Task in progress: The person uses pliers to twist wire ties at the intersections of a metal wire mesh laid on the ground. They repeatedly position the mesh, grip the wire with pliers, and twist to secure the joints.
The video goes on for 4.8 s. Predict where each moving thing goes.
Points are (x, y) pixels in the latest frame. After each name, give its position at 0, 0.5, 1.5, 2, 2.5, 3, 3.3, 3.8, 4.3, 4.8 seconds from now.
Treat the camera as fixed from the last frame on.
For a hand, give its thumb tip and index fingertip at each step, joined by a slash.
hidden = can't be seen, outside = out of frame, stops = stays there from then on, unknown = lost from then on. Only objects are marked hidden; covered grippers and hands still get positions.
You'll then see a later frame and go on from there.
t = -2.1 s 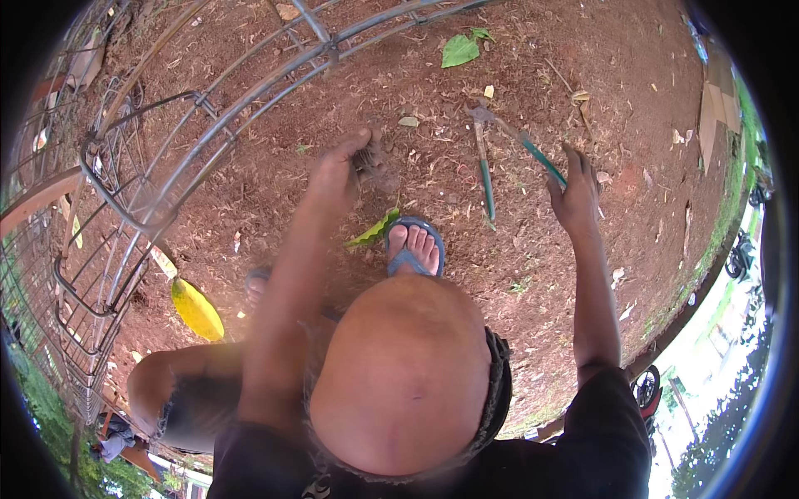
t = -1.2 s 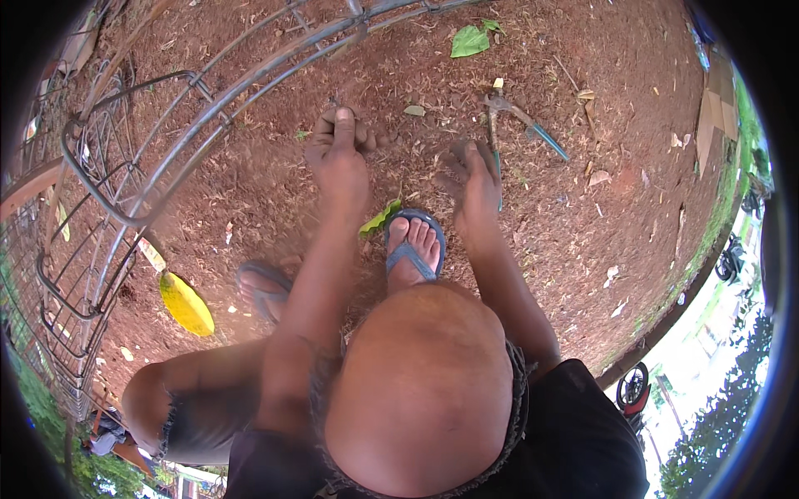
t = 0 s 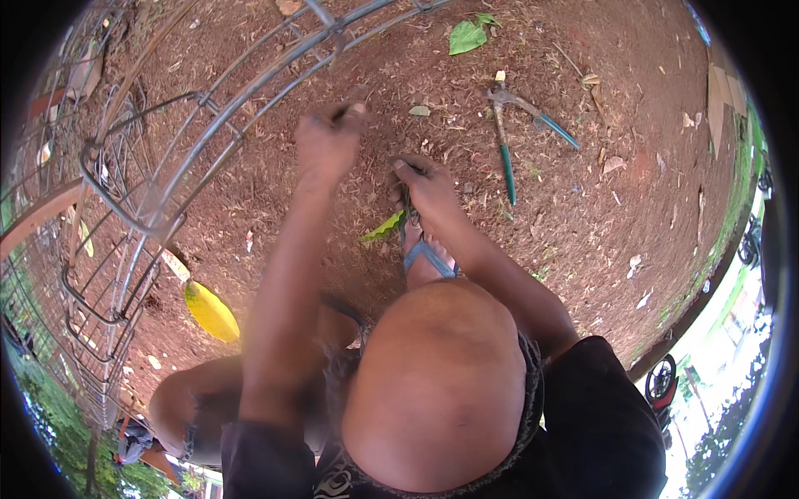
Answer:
bundle of tie wires: (404, 193) (343, 100) (352, 95) (348, 93) (351, 86) (366, 94) stops
short tie wire: (357, 100) (316, 73) (324, 67) (316, 69) (313, 60) (318, 63) (315, 62) (327, 54) (333, 60) (332, 63)
left hand: (355, 111)/(354, 113) (304, 61)/(300, 45) (341, 80)/(335, 64) (336, 93)/(309, 62) (322, 85)/(302, 64) (315, 80)/(293, 57) (308, 69)/(286, 54) (319, 53)/(313, 52) (322, 60)/(313, 56) (352, 121)/(346, 105)
right hand: (397, 165)/(388, 161) (335, 89)/(329, 83) (334, 76)/(326, 76) (336, 79)/(328, 77) (322, 58)/(326, 73) (323, 61)/(331, 77) (321, 64)/(331, 77) (327, 60)/(335, 75) stops

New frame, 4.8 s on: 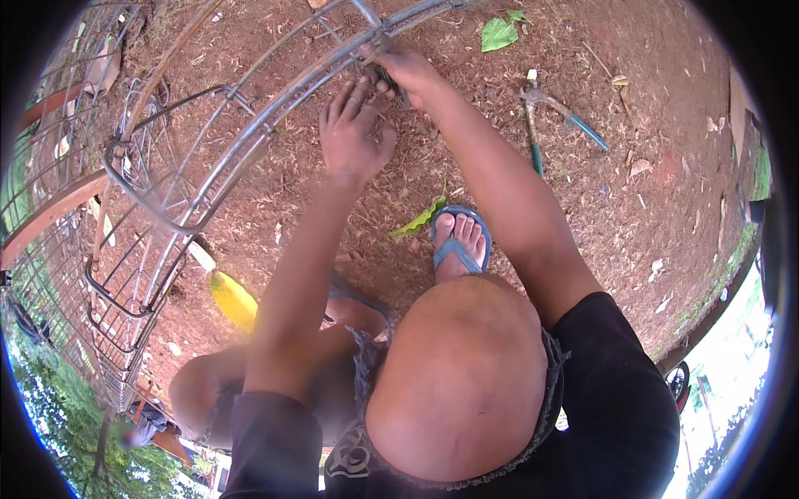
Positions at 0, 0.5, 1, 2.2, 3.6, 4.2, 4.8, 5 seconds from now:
bundle of tie wires: (393, 85) (395, 88) (390, 81) (359, 130) (395, 108) (400, 114) (415, 123) (457, 105)
left hand: (383, 116)/(377, 100) (361, 71)/(362, 76) (364, 76)/(360, 77) (368, 74)/(362, 85) (374, 94)/(382, 96) (375, 101)/(378, 97) (412, 109)/(410, 105) (452, 100)/(448, 98)
right hand: (360, 50)/(365, 68) (356, 52)/(364, 67) (380, 73)/(380, 73) (358, 137)/(356, 113) (371, 92)/(374, 100) (443, 88)/(437, 82) (529, 136)/(531, 125) (532, 145)/(541, 128)

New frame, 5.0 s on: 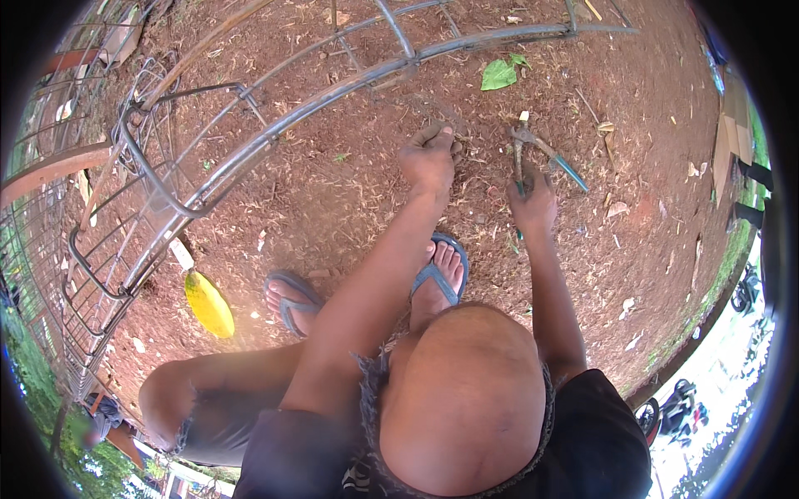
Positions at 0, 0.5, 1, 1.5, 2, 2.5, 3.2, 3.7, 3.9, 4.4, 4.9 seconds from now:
green-handled pliers: (532, 157) (520, 186) (373, 166) (372, 138) (373, 149) (394, 147) (398, 144) (367, 160) (363, 159) (381, 154) (371, 176)
bundle of tie wires: (449, 137) (416, 163) hidden hidden hidden hidden hidden hidden hidden hidden hidden
left hand: (446, 132)/(442, 130) (426, 168)/(420, 165) (386, 156)/(375, 171) (391, 141)/(363, 152) (414, 152)/(391, 160) (430, 139)/(430, 152) (426, 117)/(435, 130) (409, 105)/(422, 122) (401, 95)/(418, 108) (426, 136)/(420, 143) (417, 113)/(411, 119)
right hand: (515, 182)/(526, 167) (556, 216)/(557, 201) (450, 156)/(443, 164) (437, 144)/(434, 153) (399, 225)/(391, 205) (410, 218)/(441, 189) (438, 206)/(468, 156) (445, 173)/(409, 168) (424, 151)/(394, 148) (400, 213)/(403, 189) (396, 168)/(393, 181)

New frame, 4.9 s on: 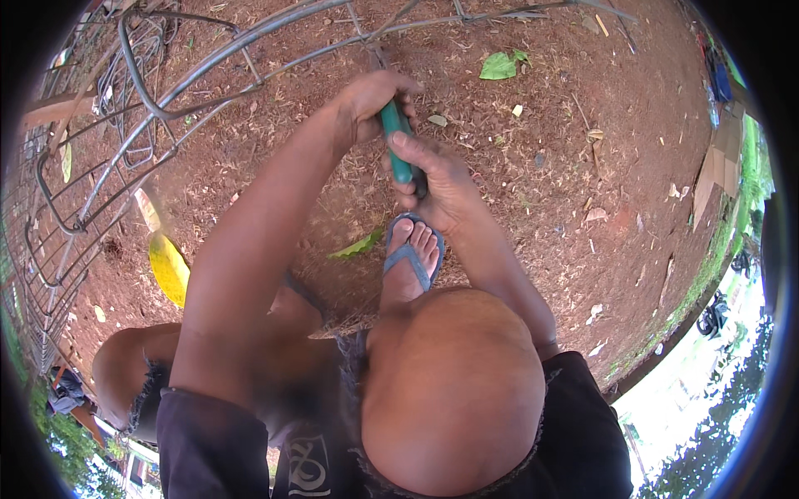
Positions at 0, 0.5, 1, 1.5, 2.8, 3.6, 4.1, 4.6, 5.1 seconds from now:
green-handled pliers: (393, 115) (390, 119) (401, 125) (398, 124) (410, 120) (417, 125) (412, 129) (415, 128) (424, 126)
short tie wire: (370, 42) (372, 53) (377, 57) stops
left hand: (421, 88)/(414, 94) (406, 105)/(407, 110) (417, 110)/(415, 114) (413, 95)/(416, 116) (444, 128)/(434, 133) (454, 118)/(444, 127) (428, 126)/(431, 126) (445, 125)/(444, 139) (438, 120)/(439, 124)
right hand: (397, 134)/(389, 148) (390, 168)/(386, 156) (390, 172)/(396, 160) (402, 185)/(405, 159) (406, 185)/(445, 160) (417, 190)/(447, 157) (410, 201)/(406, 182) (414, 205)/(447, 175) (421, 196)/(465, 156)

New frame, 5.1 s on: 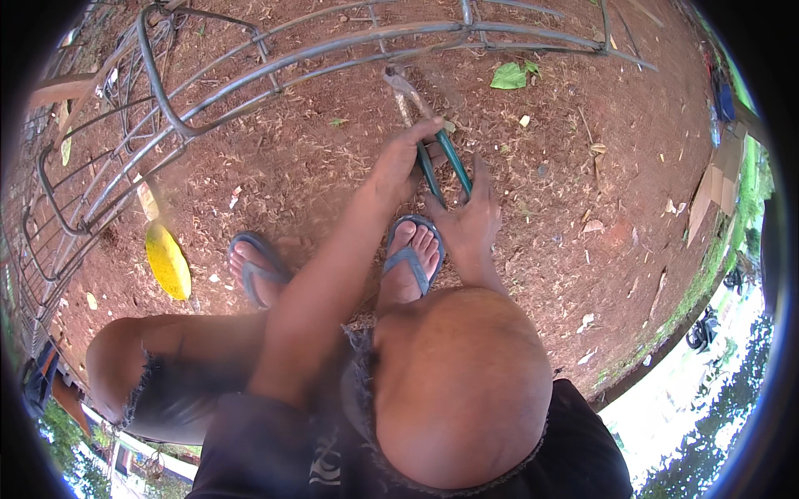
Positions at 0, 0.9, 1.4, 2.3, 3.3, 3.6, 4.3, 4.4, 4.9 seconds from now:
green-handled pliers: (426, 131) (476, 190) (344, 189) (255, 251) stops
bundle of tie wires: hidden (443, 131) (360, 155) (81, 319) (46, 377) (77, 361) (233, 294) (371, 284) (357, 189)
short tie wire: hidden hidden hidden hidden hidden hidden (18, 238) (65, 143) (222, 110)
left hand: (440, 126)/(440, 129) (460, 137)/(455, 144) (225, 212)/(231, 224) (79, 316)/(76, 282) unknown
right hand: (419, 200)/(464, 162) (467, 238)/(454, 195) (389, 187)/(348, 176) (108, 376)/(63, 263) unknown

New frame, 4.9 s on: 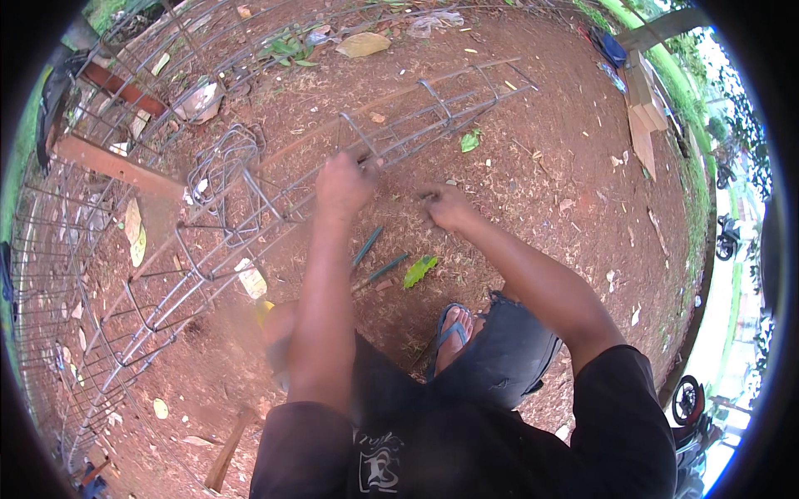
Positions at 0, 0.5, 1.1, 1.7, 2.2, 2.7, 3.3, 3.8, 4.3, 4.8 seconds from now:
bundle of tie wires: (431, 210) (386, 186) hidden hidden hidden hidden hidden hidden hidden hidden
short tie wire: (378, 162) (365, 165) (365, 162) (370, 166) (375, 166) (363, 167) (358, 161) (352, 155) stops
left hand: (377, 164)/(363, 158) (363, 153)/(350, 169) (362, 147)/(361, 155) (377, 159)/(362, 166) (381, 153)/(361, 166) (358, 173)/(348, 155) (350, 159)/(350, 154) (347, 153)/(343, 143) (343, 153)/(339, 155) (347, 158)/(339, 155)
right hand: (425, 209)/(418, 202) (372, 170)/(364, 167) (365, 168)/(363, 171) (363, 174)/(358, 169) (373, 179)/(363, 168) (371, 172)/(361, 170) (367, 163)/(363, 171) (360, 163)/(362, 169) stops

